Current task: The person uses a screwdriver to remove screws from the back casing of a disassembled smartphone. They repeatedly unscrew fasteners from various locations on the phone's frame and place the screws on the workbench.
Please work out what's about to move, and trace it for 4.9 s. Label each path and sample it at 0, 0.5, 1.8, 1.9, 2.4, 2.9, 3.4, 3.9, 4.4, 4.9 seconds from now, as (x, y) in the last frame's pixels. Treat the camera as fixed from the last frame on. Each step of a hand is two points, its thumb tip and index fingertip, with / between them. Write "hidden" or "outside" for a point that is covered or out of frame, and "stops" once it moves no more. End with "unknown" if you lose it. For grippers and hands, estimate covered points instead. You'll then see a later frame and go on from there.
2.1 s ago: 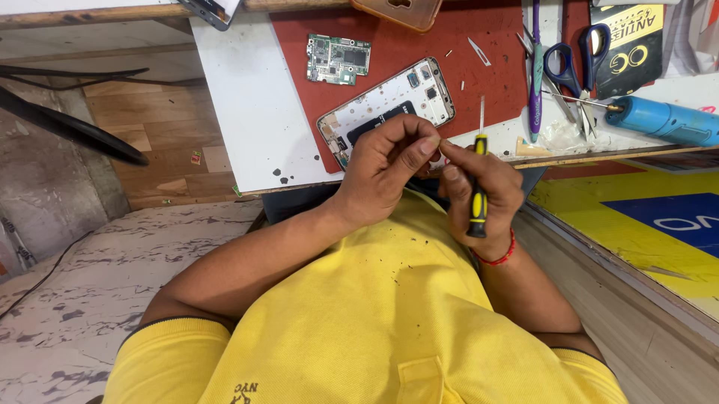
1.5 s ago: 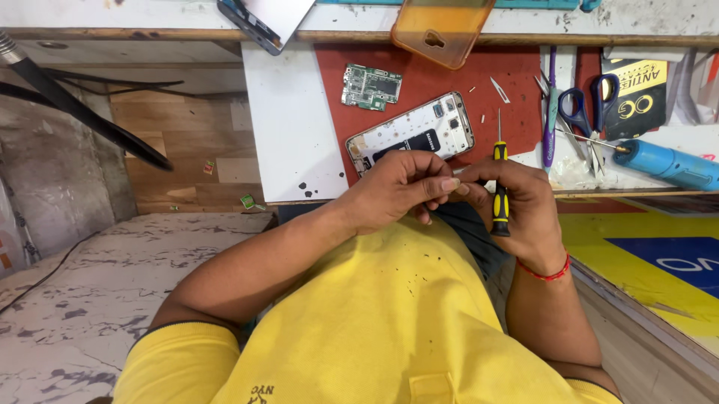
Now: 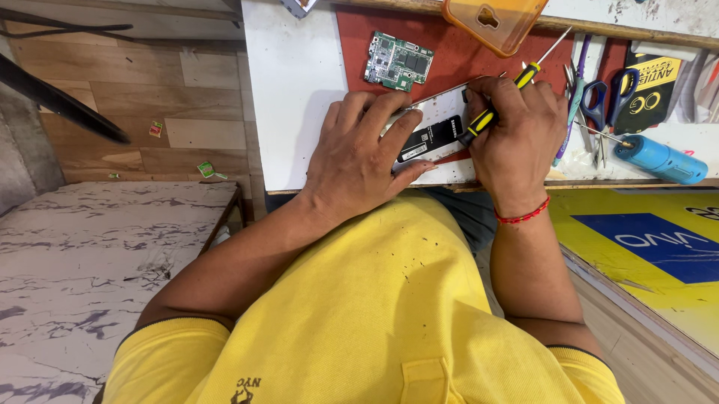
yellow and black screwdriver: (516, 86) (516, 96) (561, 119) (554, 120) (545, 119) (542, 118) (545, 116) (541, 127) (522, 135) (535, 128)
disassembled white smartphone: (421, 130) (424, 132) (442, 136) (441, 134) (440, 134) (439, 135) (439, 133) (437, 136) (434, 132) (440, 134)
left hand: (424, 170)/(414, 115) (426, 172)/(412, 117) (421, 177)/(418, 127) (424, 176)/(418, 126) (422, 177)/(416, 127) (423, 177)/(416, 128) (421, 177)/(415, 126) (443, 135)/(441, 109) (447, 130)/(441, 123) (451, 131)/(450, 123)
right hand: (478, 99)/(476, 95) (475, 101)/(478, 95) (526, 110)/(623, 127) (518, 116)/(607, 134) (508, 111)/(588, 133) (506, 111)/(586, 129) (508, 109)/(590, 127) (504, 119)/(599, 133) (490, 131)/(577, 145) (511, 121)/(604, 130)

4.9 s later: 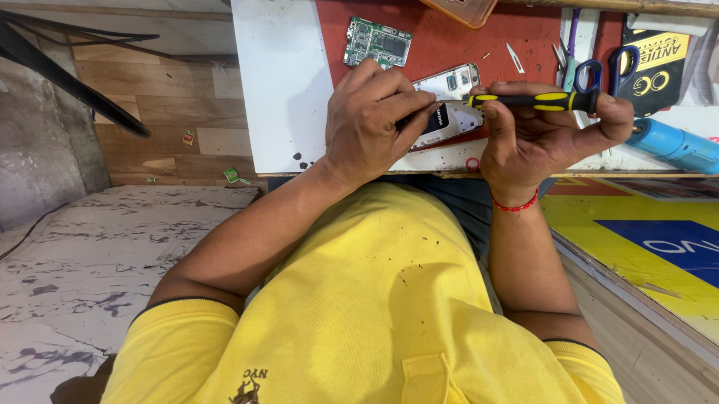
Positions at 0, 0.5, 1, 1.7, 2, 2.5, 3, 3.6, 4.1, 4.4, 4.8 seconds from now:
yellow and black screwdriver: (518, 101) (517, 102) (527, 98) (522, 91) (515, 79) (524, 68) (540, 50) (537, 68) (554, 87) (561, 113) (527, 109)
disassembled white smartphone: (422, 112) (423, 113) (422, 112) (424, 113) (422, 112) (435, 113) (437, 106) (440, 108) (433, 120) (424, 118) (427, 118)
left hand: (435, 110)/(431, 101) (434, 110)/(432, 101) (432, 113)/(426, 97) (419, 129)/(412, 110) (417, 129)/(408, 111) (410, 161)/(399, 100) (411, 153)/(395, 100) (411, 152)/(397, 101) (410, 161)/(401, 87) (404, 160)/(398, 87) (403, 165)/(408, 80)
right hand: (496, 97)/(585, 96) (493, 96)/(589, 93) (500, 94)/(587, 101) (493, 86)/(563, 99) (502, 80)/(565, 84) (515, 86)/(520, 54) (512, 63)/(535, 47) (507, 63)/(536, 56) (546, 78)/(589, 70) (575, 122)/(587, 111) (549, 108)/(559, 110)

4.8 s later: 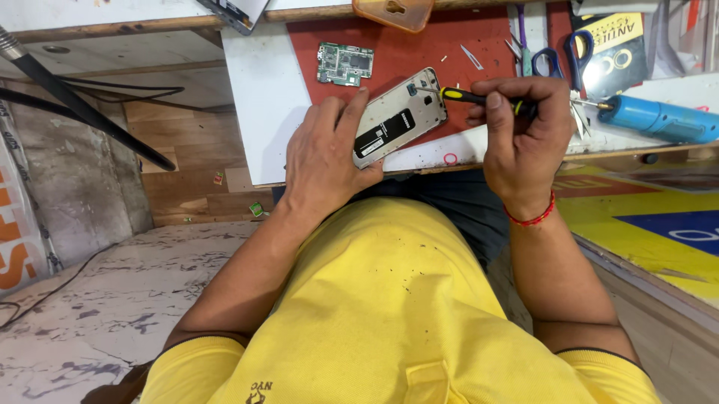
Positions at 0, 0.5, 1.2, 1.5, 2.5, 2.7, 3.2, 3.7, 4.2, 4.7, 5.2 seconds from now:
yellow and black screwdriver: (477, 99) (476, 95) (495, 98) (522, 101) (556, 101) (552, 92) (462, 101) (463, 98) (469, 103) (483, 114) (478, 128)
disassembled white smartphone: (391, 121) (390, 121) (391, 122) (393, 122) (367, 93) (373, 126) (376, 125) (376, 127) (377, 122) (385, 112) (385, 113)
left hand: (378, 167)/(365, 89) (379, 171)/(359, 91) (377, 162)/(365, 89) (377, 137)/(364, 109) (354, 123)/(343, 103) (352, 130)/(350, 112) (361, 129)/(359, 114) (360, 129)/(358, 114) (360, 128)/(345, 102) (388, 124)/(373, 101) (402, 128)/(397, 124)
right hand: (497, 94)/(508, 95) (501, 88)/(511, 91) (526, 92)/(538, 97) (557, 101)/(567, 107) (595, 106)/(607, 110) (577, 97)/(596, 107) (475, 102)/(499, 104) (475, 99)/(498, 104) (485, 105)/(512, 103) (504, 111)/(530, 113) (498, 125)/(527, 124)

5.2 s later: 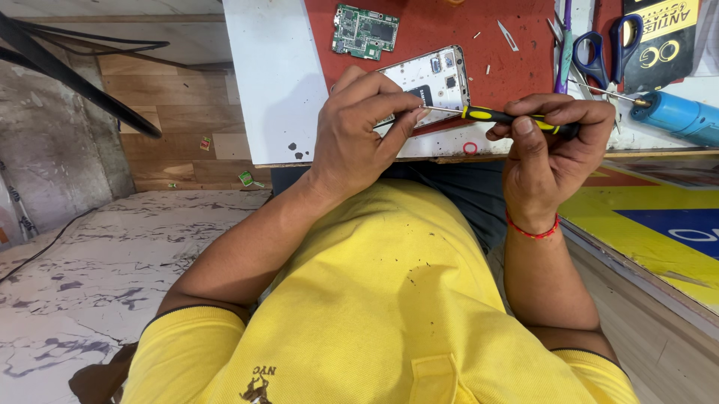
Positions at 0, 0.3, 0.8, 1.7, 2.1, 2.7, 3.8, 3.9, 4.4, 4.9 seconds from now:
yellow and black screwdriver: (502, 119) (503, 122) (501, 125) (500, 121) (489, 106) (457, 93) (449, 84) (459, 77) (452, 78) (487, 82)
disassembled white smartphone: (404, 94) (406, 94) (407, 95) (405, 93) (398, 89) (392, 84) (388, 80) (391, 81) (397, 84) (398, 81)
left hand: (422, 112)/(416, 107) (415, 115)/(415, 110) (413, 119)/(414, 112) (409, 121)/(407, 101) (396, 125)/(392, 106) stops
right hand: (525, 117)/(556, 118) (525, 119)/(558, 123) (522, 123)/(557, 123) (512, 114)/(548, 119) (500, 104)/(526, 114) (474, 95)/(475, 98) (477, 106)/(468, 95) (458, 89)/(476, 75) (462, 95)/(466, 73) (494, 87)/(506, 79)

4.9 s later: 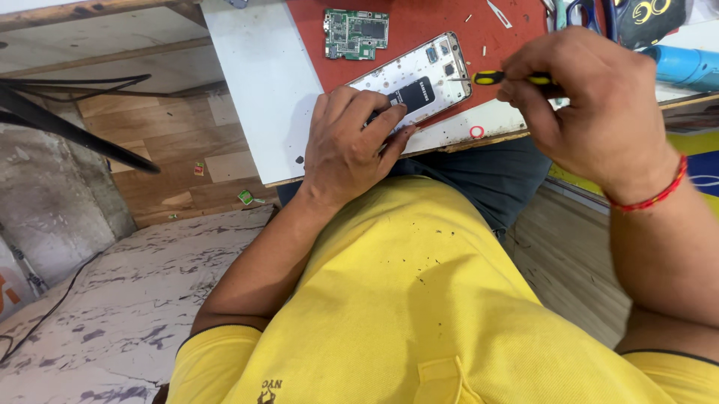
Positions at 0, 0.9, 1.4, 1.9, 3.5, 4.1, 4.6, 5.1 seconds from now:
yellow and black screwdriver: (501, 77) (586, 110) (612, 81) outside hidden (470, 64) (461, 81) (559, 57)
disassembled white smartphone: (409, 88) (395, 109) (408, 110) (405, 97) (405, 97) (398, 91) stops
left hand: (409, 132)/(402, 111) (387, 125)/(376, 98) (396, 159)/(407, 143) (410, 163)/(422, 162) (385, 136)/(359, 91) (388, 136)/(355, 85) (386, 135)/(358, 87) (385, 139)/(360, 96)
right hand: (507, 81)/(521, 72) (640, 97)/(642, 94) (658, 49)/(704, 27) outside unknown

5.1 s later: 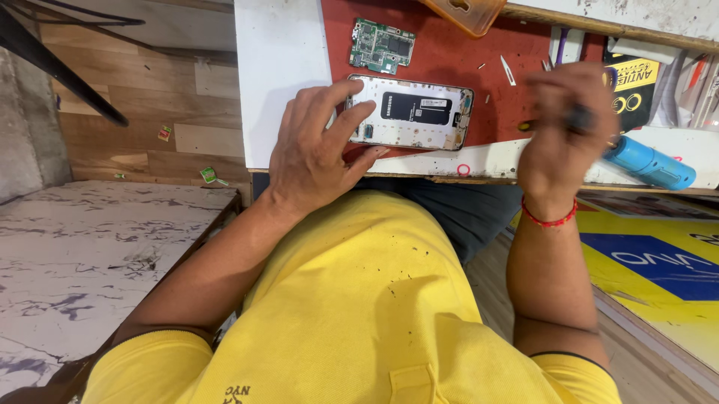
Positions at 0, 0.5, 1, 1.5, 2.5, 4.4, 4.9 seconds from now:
yellow and black screwdriver: (553, 122) (548, 88) (534, 90) (531, 89) (479, 84) hidden hidden
disassembled white smartphone: (409, 113) (407, 116) (410, 114) (409, 114) (405, 115) (426, 119) (425, 108)
left hand: (380, 154)/(368, 107) (427, 156)/(428, 120) (428, 156)/(430, 118) (427, 158)/(429, 119) (422, 160)/(424, 121) (390, 152)/(375, 95) (391, 148)/(371, 93)
right hand: (544, 92)/(532, 87) (536, 90)/(612, 78) (524, 84)/(587, 91) (522, 85)/(585, 92) (484, 88)/(505, 72) unknown

